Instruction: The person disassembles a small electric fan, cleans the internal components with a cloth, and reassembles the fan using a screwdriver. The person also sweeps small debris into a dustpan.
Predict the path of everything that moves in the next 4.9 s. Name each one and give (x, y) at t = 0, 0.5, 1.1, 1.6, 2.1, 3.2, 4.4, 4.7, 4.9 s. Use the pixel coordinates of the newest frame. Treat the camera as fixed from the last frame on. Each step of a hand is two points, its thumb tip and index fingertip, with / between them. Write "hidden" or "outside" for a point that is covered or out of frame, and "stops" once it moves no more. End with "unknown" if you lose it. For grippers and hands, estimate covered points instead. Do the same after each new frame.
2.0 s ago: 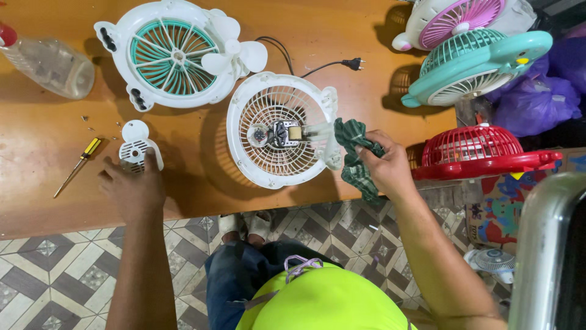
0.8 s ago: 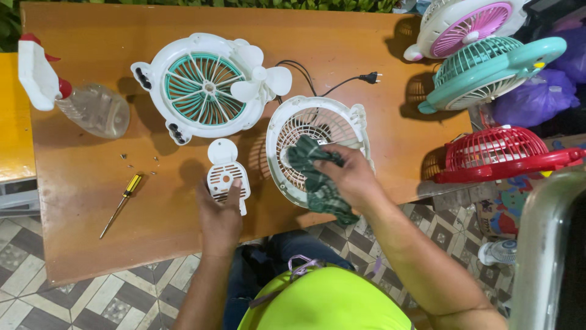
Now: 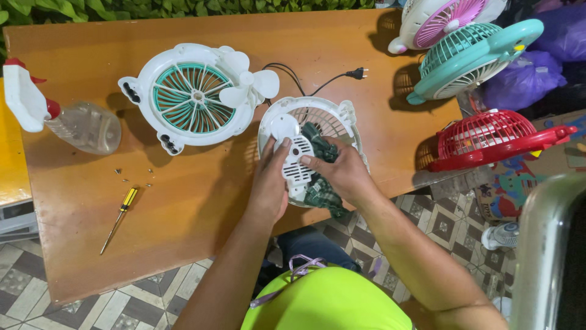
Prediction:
green checked cloth: (320, 174) (322, 131) (326, 133) (324, 168) (333, 165) (321, 161) (329, 136) (320, 138) (324, 139)
white slotted motor cover: (293, 156) (304, 152) (312, 157) (302, 161) hidden (328, 133) (334, 170) stops
left hand: (283, 146)/(288, 132) (285, 131)/(299, 124) (290, 133)/(306, 129) (289, 134)/(322, 131) (320, 151)/(303, 127) (325, 184)/(330, 156) (309, 159)/(329, 128) (289, 154)/(314, 119) (292, 171)/(322, 135)
right hand: (304, 160)/(306, 148) (326, 159)/(320, 139) (332, 158)/(323, 138) (333, 154)/(338, 137) (360, 133)/(329, 141) (347, 127)/(320, 124) (347, 138)/(324, 134) (346, 144)/(320, 151) (346, 141)/(323, 148)

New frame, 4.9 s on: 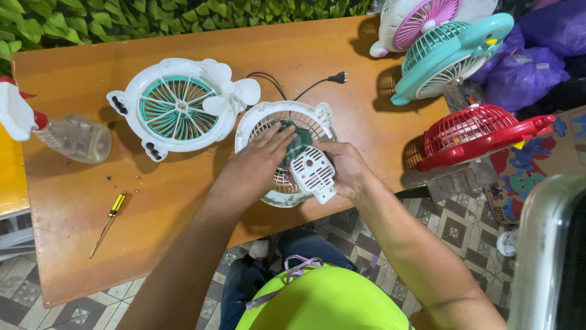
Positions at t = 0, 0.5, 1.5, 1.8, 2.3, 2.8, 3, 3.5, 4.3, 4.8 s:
green checked cloth: (295, 140) (283, 145) (294, 196) (293, 193) (287, 187) (308, 193) (311, 202) (297, 172) (381, 116) (351, 129)
white slotted motor cover: (311, 169) (313, 164) (298, 133) (287, 138) (257, 126) (268, 136) (269, 141) (269, 151) (279, 158) (266, 168)
left hand: (265, 174)/(292, 136) (254, 159)/(275, 123) (283, 147)/(276, 151) (288, 149)/(289, 144) (261, 141)/(260, 141) (264, 151)/(266, 149) (258, 143)/(267, 148) (261, 149)/(266, 163) (271, 159)/(270, 164) (258, 169)/(264, 177)
right hand: (317, 141)/(296, 150) (320, 138)/(297, 141) (309, 113)/(283, 112) (299, 121)/(277, 120) (297, 162)/(291, 159) (325, 193)/(312, 193) (321, 196)/(312, 199) (297, 162)/(291, 165) (399, 97)/(390, 92) (348, 139)/(353, 119)

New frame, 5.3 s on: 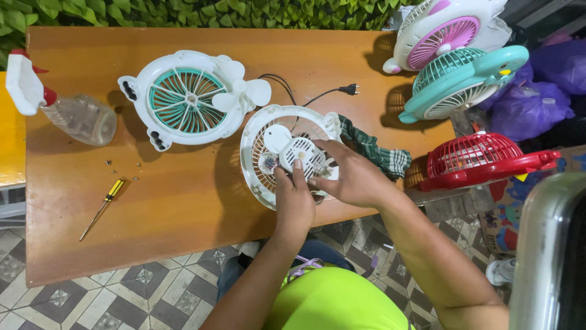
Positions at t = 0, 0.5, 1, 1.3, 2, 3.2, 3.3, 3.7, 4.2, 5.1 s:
white slotted motor cover: (299, 155) (329, 152) (299, 157) (296, 159) (302, 159) (300, 157) (298, 158) (299, 157) (313, 147) (310, 151)
left hand: (299, 162)/(297, 163) (260, 171)/(256, 159) (270, 166)/(272, 137) (278, 176)/(278, 142) (274, 167)/(282, 142) (258, 169)/(267, 146) (258, 172)/(266, 153) (261, 174)/(266, 155) (267, 142)/(261, 135) (275, 148)/(273, 144)
right hand: (312, 185)/(316, 140) (340, 175)/(337, 132) (314, 177)/(304, 137) (310, 178)/(300, 138) (324, 174)/(322, 147) (309, 176)/(310, 139) (308, 177)/(308, 140) (309, 177)/(307, 141) (323, 170)/(326, 129) (321, 174)/(324, 132)

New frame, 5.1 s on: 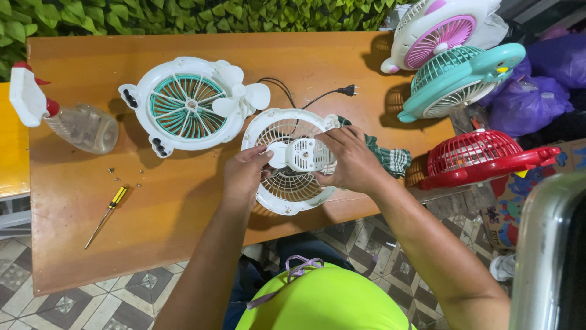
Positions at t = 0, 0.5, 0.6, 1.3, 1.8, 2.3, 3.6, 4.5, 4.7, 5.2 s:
white slotted motor cover: (305, 155) (305, 154) (306, 155) (307, 139) (304, 138) (296, 142) (328, 130) (363, 150) (352, 151) (350, 151)
white fan housing with motor: (291, 162) (291, 162) (291, 162) (291, 162) (291, 162) (291, 162) (291, 162) (290, 161) (290, 154) (284, 148)
left hand: (270, 153)/(268, 149) (271, 154)/(272, 150) (270, 154)/(269, 146) (252, 133)/(267, 130) (256, 140)/(275, 142) (274, 131)/(288, 126) (273, 148)/(275, 166) (258, 181)/(256, 189) (257, 167)/(259, 177) (252, 160)/(258, 166)
right hand: (317, 178)/(318, 136) (318, 175)/(320, 136) (317, 176)/(320, 137) (319, 159)/(318, 121) (316, 157)/(315, 128) (312, 174)/(294, 158) (346, 131)/(343, 128) (382, 153)/(375, 148) (365, 152)/(366, 146) (335, 182)/(338, 173)

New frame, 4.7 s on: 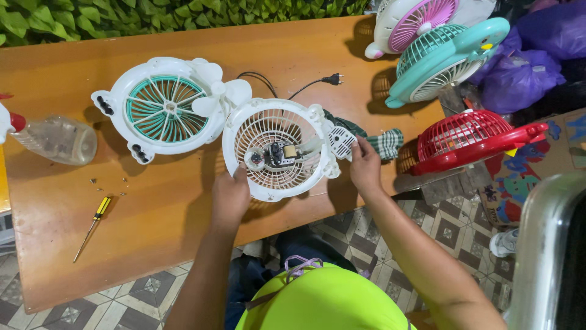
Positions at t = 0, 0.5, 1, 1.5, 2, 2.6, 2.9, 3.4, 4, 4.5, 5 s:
white slotted motor cover: (341, 141) (338, 141) (338, 141) (339, 142) (360, 116) (366, 121) (317, 137) (271, 157) (271, 157) (268, 157) (275, 157)
white fan housing with motor: (277, 150) (269, 144) (256, 134) (250, 129) (252, 144) (261, 161) (272, 158) stops
left hand: (243, 165)/(247, 176) (237, 159)/(244, 165) (222, 152)/(227, 153) (215, 152)/(222, 164) (220, 168)/(225, 178) (234, 185)/(239, 189) (239, 182)/(246, 189) (214, 205)/(225, 215) (220, 204)/(224, 216) (235, 172)/(231, 170) (269, 174)/(256, 154)
right hand: (353, 142)/(354, 135) (325, 174)/(327, 165) (309, 172)/(311, 171) (359, 146)/(368, 137) (360, 132)/(368, 120) (380, 126)/(379, 132) (333, 158)/(329, 124) (291, 173)/(277, 137) (292, 173)/(276, 136) (291, 173)/(274, 134) (292, 174)/(270, 135)

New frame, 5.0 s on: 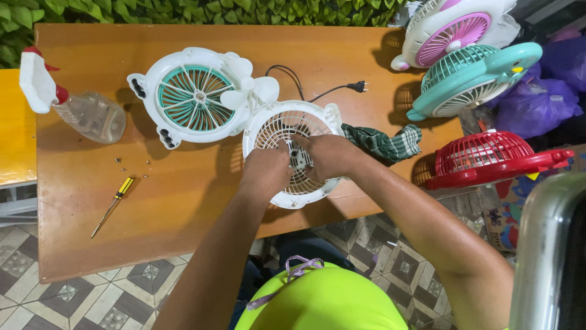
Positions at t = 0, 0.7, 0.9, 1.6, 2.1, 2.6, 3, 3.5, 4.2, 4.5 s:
white slotted motor cover: (297, 156) (302, 155) (302, 154) (303, 154) (303, 155) (304, 153) (303, 153) (302, 152) (304, 149) (306, 131)
left hand: (288, 172)/(277, 151) (281, 169)/(278, 149) (280, 169)/(279, 145) (288, 171)/(282, 147) (284, 168)/(281, 148) (281, 164)/(277, 156) (279, 164)/(280, 162) (278, 166)/(278, 162) (280, 161)/(278, 155) (275, 151)/(272, 139)
right hand: (312, 175)/(294, 134) (319, 172)/(310, 137) (320, 171)/(313, 137) (324, 158)/(321, 152) (324, 159)/(320, 151) (335, 155)/(328, 139) (330, 157)/(328, 150) (327, 158)/(330, 155) (331, 153)/(330, 147) (331, 149)/(330, 126)

